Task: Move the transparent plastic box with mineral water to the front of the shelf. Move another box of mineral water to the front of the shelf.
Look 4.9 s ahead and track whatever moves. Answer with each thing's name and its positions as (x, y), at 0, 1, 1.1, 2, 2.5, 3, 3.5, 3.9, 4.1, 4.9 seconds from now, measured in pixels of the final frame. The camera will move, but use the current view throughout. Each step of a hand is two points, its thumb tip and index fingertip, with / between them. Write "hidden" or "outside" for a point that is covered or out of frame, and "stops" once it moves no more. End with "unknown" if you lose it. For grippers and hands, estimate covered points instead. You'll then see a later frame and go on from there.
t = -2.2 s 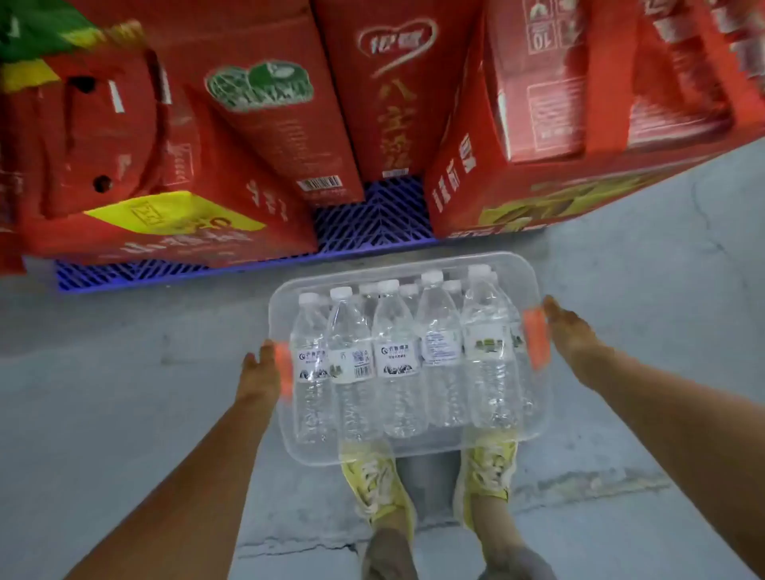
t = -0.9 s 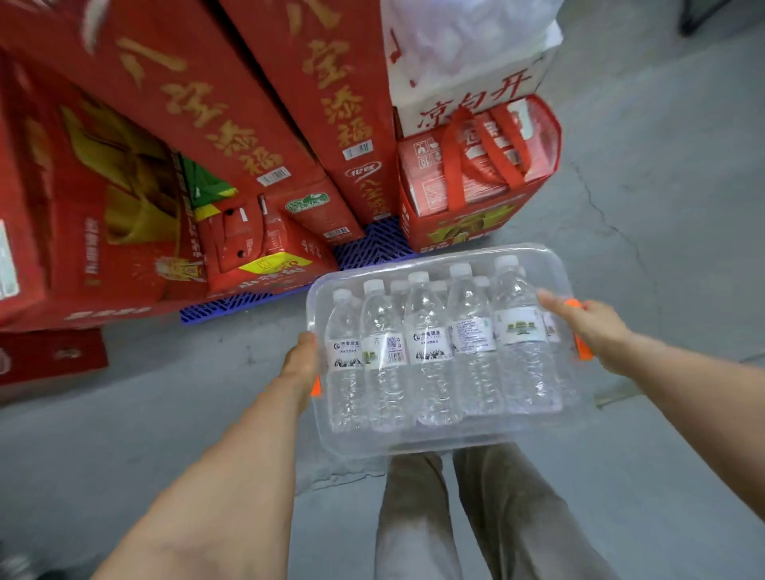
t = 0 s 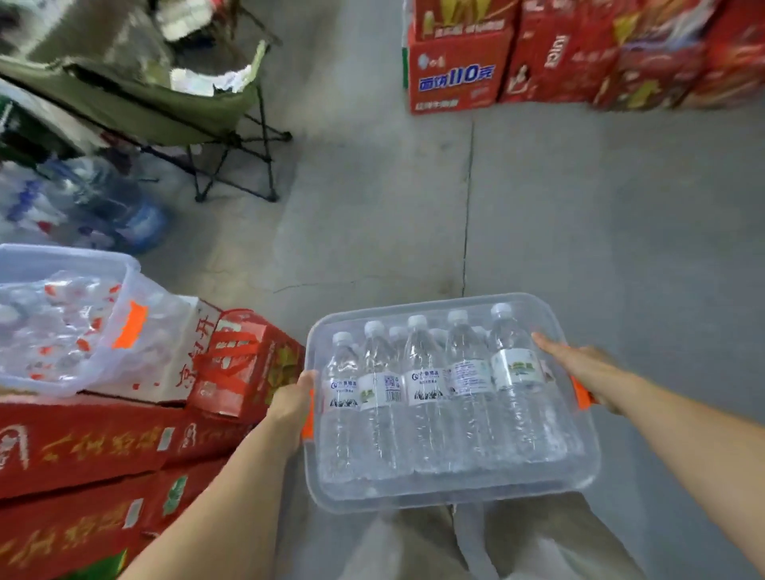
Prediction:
clear lidded box of water bottles: (448, 401) outside outside outside outside outside outside outside stops
left hand: (312, 371)/(317, 401) outside outside outside outside outside outside outside unknown
right hand: (528, 332)/(551, 357) outside outside outside outside outside outside unknown

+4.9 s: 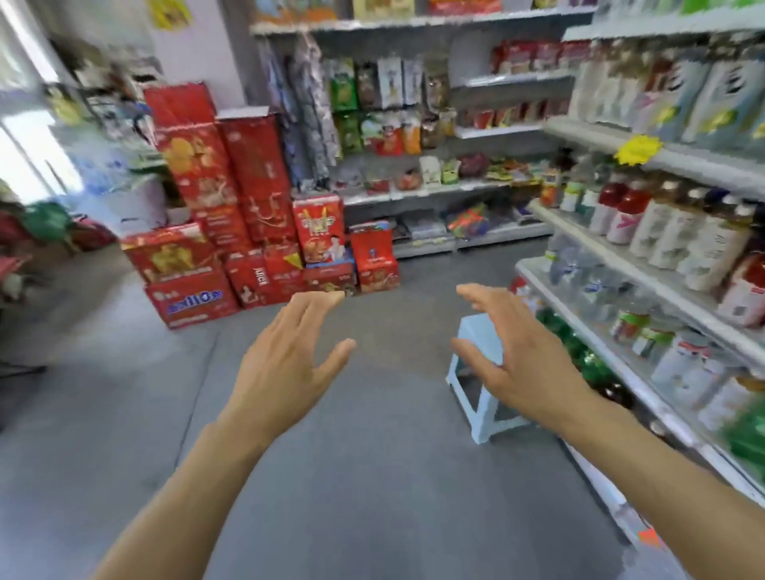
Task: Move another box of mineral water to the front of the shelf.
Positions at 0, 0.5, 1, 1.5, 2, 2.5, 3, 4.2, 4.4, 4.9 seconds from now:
open clear box with orange handles: hidden outside outside outside outside outside outside outside outside (2, 467)
red-label water bottle: hidden hidden hidden hidden hidden outside outside outside outside (32, 438)
red-label water bottle: hidden hidden hidden hidden hidden hidden outside outside outside (4, 402)
red-label water bottle: hidden hidden hidden hidden hidden hidden outside outside outside (13, 411)
left hand: (352, 340)/(340, 293) outside outside outside outside outside outside outside outside (114, 377)/(115, 385)
right hand: (452, 339)/(458, 287) (19, 333)/(20, 299) outside outside outside outside outside outside outside outside

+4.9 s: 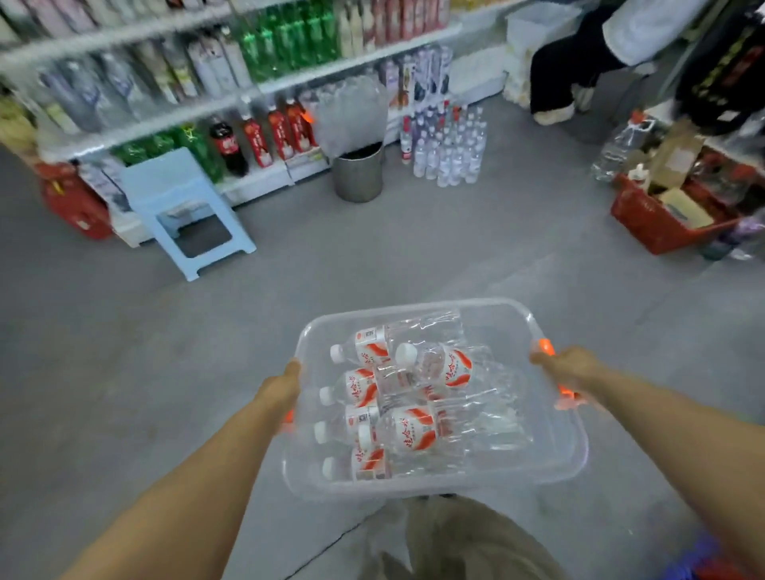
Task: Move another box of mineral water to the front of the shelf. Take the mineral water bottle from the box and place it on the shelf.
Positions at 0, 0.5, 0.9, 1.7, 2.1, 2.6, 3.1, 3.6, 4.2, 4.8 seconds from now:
open clear box with orange handles: (430, 399) (276, 252) (195, 174) (139, 142) (146, 151) (145, 150) (145, 150) (145, 150) (145, 150) hidden
red-label water bottle: (454, 366) (277, 212) (192, 139) (142, 117) (152, 130) (139, 116) (142, 118) (135, 102) (58, 5) outside
red-label water bottle: (440, 426) (278, 253) (193, 169) (138, 134) (144, 146) (135, 131) (136, 130) (129, 118) (47, 27) outside
red-label water bottle: (397, 340) (228, 209) (150, 137) (104, 108) (113, 120) (104, 108) (104, 108) (104, 108) hidden hidden
red-label water bottle: (380, 422) (236, 269) (158, 182) (112, 142) (121, 152) (121, 152) (121, 152) (121, 152) (121, 152) hidden
red-label water bottle: (385, 384) (230, 243) (152, 162) (105, 127) (115, 138) (113, 138) (113, 138) (113, 138) (113, 138) hidden
red-label water bottle: (397, 462) (251, 284) (170, 191) (120, 147) (128, 158) (133, 156) (133, 156) (133, 156) (133, 156) hidden
left hand: (297, 362)/(301, 390) (152, 248)/(171, 275) (83, 165)/(106, 185) (53, 133)/(65, 153) (64, 142)/(75, 166) (83, 130)/(74, 134) (115, 143)/(113, 144) (113, 111)/(115, 116) outside outside
right hand: (526, 356)/(543, 379) (331, 196)/(341, 194) (243, 131)/(249, 127) (175, 106)/(176, 105) (182, 119)/(182, 117) (159, 106)/(157, 94) (146, 128)/(147, 119) (139, 115)/(142, 109) (64, 27)/(64, 20) outside

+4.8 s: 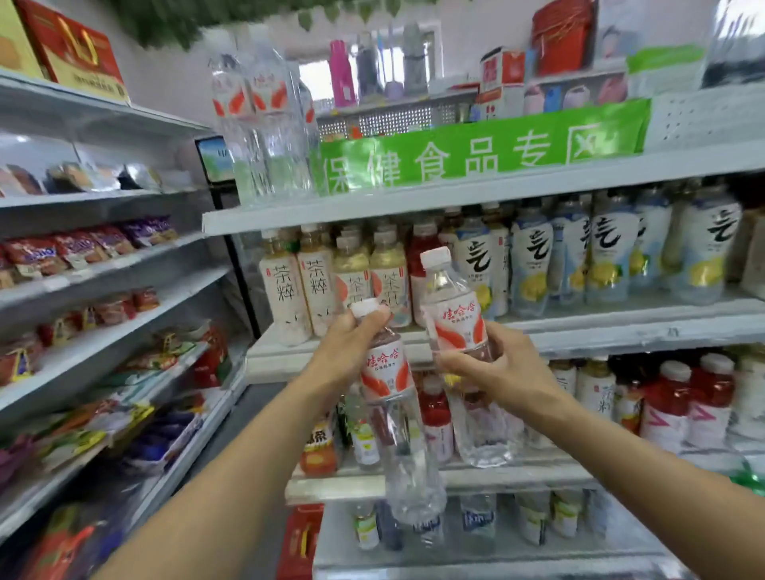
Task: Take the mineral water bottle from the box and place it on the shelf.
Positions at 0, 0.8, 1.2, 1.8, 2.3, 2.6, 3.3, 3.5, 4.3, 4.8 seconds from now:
red-label water bottle: (466, 356) (314, 109) (316, 109) (325, 123) (254, 92) (254, 92) hidden hidden hidden hidden
red-label water bottle: (397, 413) (286, 227) (285, 223) (287, 236) (279, 163) (317, 95) (320, 117) stops
left hand: (386, 307)/(393, 320) (269, 119)/(276, 139) (267, 119)/(272, 138) (271, 137)/(274, 159) (234, 36)/(264, 69) (271, 121)/(205, 95) (300, 159)/(212, 117) (300, 159)/(212, 117) (295, 185)/(250, 140) (387, 440)/(374, 417)
right hand: (439, 361)/(448, 346) (276, 98)/(306, 100) (315, 169)/(340, 167) (323, 171)/(345, 163) (240, 174)/(256, 181) (276, 114)/(318, 102) (311, 156)/(329, 159) (314, 157)/(328, 158) (336, 171)/(340, 141) (439, 426)/(435, 401)

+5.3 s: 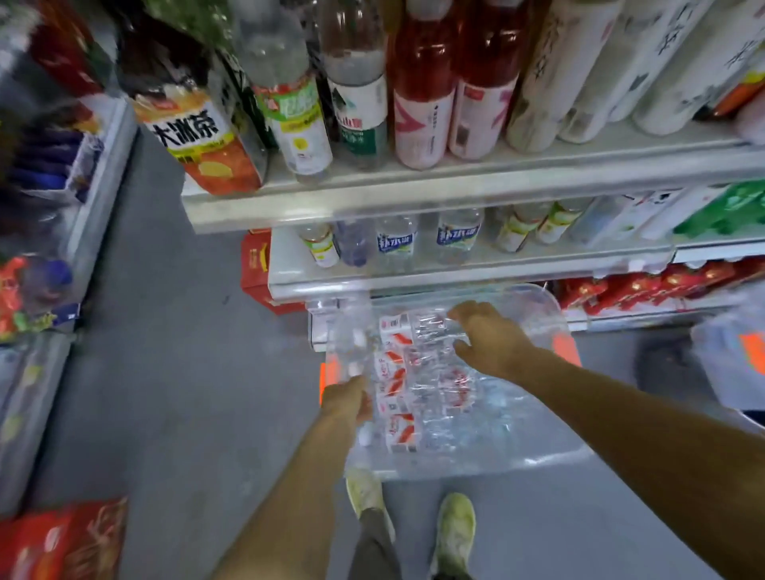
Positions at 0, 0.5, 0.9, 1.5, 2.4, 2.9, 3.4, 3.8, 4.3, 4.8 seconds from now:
red-label water bottle: (418, 328) (423, 329) (424, 329) (432, 331) (434, 357) (489, 204) hidden hidden hidden hidden
red-label water bottle: (418, 399) (418, 399) (421, 395) (422, 395) (405, 393) (392, 335) hidden hidden hidden hidden
left hand: (369, 382)/(370, 391) (361, 378)/(374, 393) (366, 376)/(380, 389) (361, 381)/(383, 382) (351, 312)/(370, 328) (261, 25)/(329, 125) unknown
right hand: (456, 340)/(448, 310) (445, 336)/(441, 312) (424, 344)/(440, 307) (425, 343)/(433, 308) (432, 340)/(431, 360) (445, 270)/(441, 170) unknown

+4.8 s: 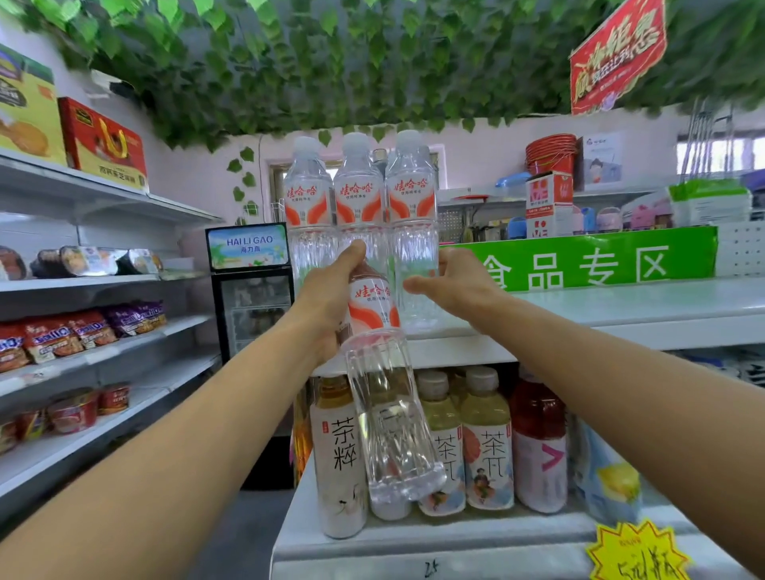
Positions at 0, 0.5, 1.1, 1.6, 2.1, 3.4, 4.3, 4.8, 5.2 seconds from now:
red-label water bottle: (387, 377) (411, 314) (483, 220) (469, 228) (453, 229) hidden hidden hidden hidden
left hand: (367, 240)/(374, 272) (388, 172)/(409, 201) (441, 228)/(423, 140) (446, 240)/(431, 160) (445, 236)/(432, 156) outside outside outside outside
right hand: (400, 283)/(411, 278) (385, 316)/(385, 324) (449, 246)/(484, 226) (448, 274)/(463, 271) (442, 271)/(460, 272) outside outside outside outside

